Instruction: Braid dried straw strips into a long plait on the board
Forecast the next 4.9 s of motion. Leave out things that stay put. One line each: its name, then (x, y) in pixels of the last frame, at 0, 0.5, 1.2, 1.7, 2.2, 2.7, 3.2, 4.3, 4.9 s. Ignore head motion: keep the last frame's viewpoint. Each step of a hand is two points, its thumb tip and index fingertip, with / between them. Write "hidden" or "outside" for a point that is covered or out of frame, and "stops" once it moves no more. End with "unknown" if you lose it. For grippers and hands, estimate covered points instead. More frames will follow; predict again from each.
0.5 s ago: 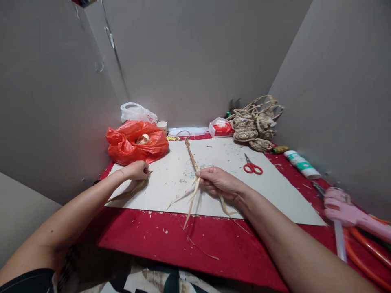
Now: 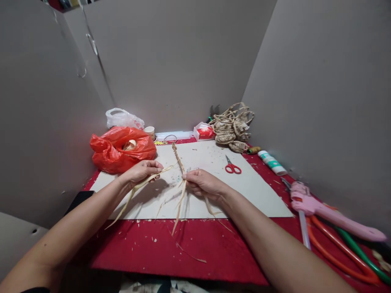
wide dried straw strip: (136, 189) (159, 188) (176, 211) (163, 193) (179, 209) (178, 211) (177, 208) (178, 210) (179, 211)
left hand: (164, 171)/(162, 169) (177, 174)/(173, 172) (181, 188)/(176, 180) (173, 180)/(170, 174) (175, 182)/(177, 168) (177, 183)/(179, 167) (176, 179)/(172, 176) (178, 184)/(172, 185) (177, 186)/(173, 188)
right hand: (181, 177)/(191, 183) (180, 175)/(190, 183) (178, 178)/(186, 186) (178, 177)/(180, 185) (176, 181)/(184, 189) (175, 181)/(183, 189) (176, 179)/(184, 186) (176, 183)/(182, 190) (177, 184)/(182, 191)

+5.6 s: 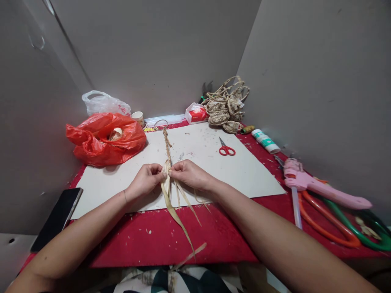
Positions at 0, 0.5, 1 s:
wide dried straw strip: (169, 204) (151, 191) (100, 143)
left hand: (171, 175)/(165, 179) (145, 162)/(141, 164) (101, 158)/(98, 153)

